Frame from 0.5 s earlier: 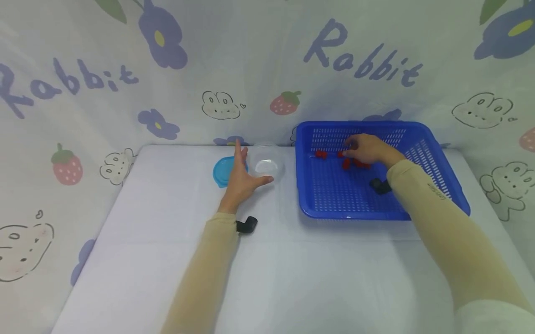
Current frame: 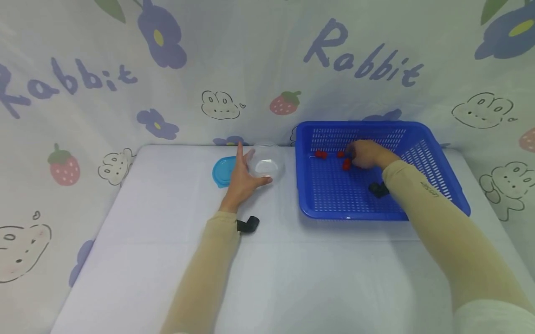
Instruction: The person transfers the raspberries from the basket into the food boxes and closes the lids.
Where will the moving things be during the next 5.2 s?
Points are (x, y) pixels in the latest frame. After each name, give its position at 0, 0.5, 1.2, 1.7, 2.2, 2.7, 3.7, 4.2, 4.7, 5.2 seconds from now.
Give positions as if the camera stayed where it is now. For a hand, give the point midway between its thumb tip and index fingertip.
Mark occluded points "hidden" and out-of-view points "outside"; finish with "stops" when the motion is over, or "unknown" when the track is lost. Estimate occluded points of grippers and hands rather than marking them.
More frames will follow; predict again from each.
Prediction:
red raspberry: (348, 162) (348, 161) (345, 158) (342, 155) (340, 149) (336, 142) (303, 138) (286, 142) (277, 148) (274, 150)
right hand: (344, 157) (341, 162) (341, 162) (338, 156) (333, 146) (328, 141) (294, 140) (278, 145) (269, 150) (265, 152)

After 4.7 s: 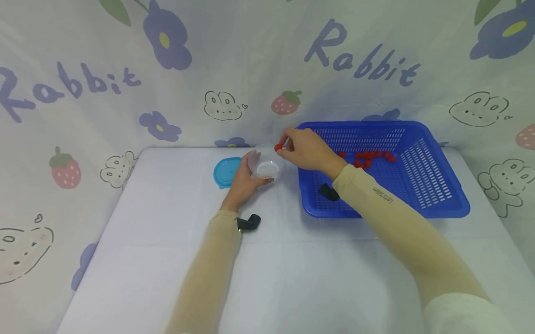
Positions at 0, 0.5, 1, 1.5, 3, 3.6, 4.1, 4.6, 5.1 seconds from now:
red raspberry: (278, 147) (275, 149) (268, 150) (266, 149) (262, 170) stops
right hand: (270, 149) (267, 151) (261, 151) (259, 149) (263, 147) (285, 138) (299, 137) (311, 136) (325, 143)

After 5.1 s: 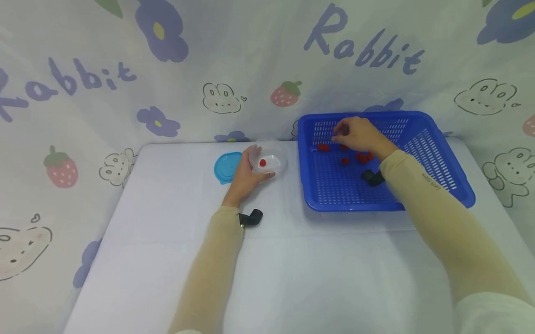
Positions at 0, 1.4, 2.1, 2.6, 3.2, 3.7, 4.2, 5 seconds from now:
red raspberry: (344, 148) hidden hidden hidden (337, 137) (335, 134) (330, 130) (306, 131)
right hand: (326, 135) (342, 150) (340, 154) (341, 153) (330, 141) (326, 137) (319, 135) (296, 135)

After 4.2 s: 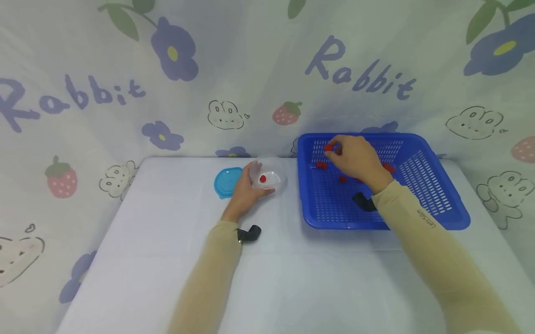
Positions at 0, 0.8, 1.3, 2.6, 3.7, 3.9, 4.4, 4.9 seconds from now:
red raspberry: (329, 148) (307, 147) (290, 149) (273, 151) (264, 159) (264, 162) (262, 166) hidden
right hand: (318, 151) (296, 151) (280, 152) (263, 153) (257, 162) (257, 165) (257, 169) (252, 161)

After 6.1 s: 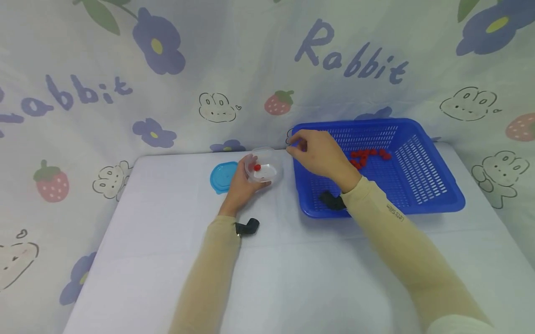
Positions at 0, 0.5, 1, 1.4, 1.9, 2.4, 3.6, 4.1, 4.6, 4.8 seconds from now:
red raspberry: (339, 168) (339, 168) (339, 168) (339, 168) (339, 168) (339, 168) (339, 166) (336, 163) (331, 159) (329, 156)
right hand: (280, 147) (302, 146) (319, 145) (326, 149) (330, 157) (332, 167) (332, 169) (331, 166) (325, 159) (322, 158)

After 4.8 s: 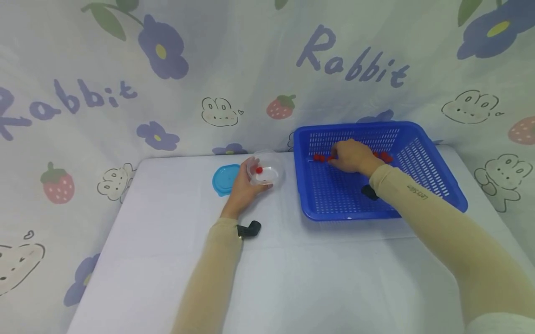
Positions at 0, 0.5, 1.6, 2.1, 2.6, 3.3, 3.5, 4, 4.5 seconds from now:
red raspberry: (330, 160) (326, 154) (313, 146) (301, 145) (290, 147) (280, 149) (278, 151) (276, 154) (274, 155)
right hand: (324, 161) (320, 157) (304, 148) (292, 148) (281, 151) (271, 152) (270, 154) (267, 157) (267, 158)

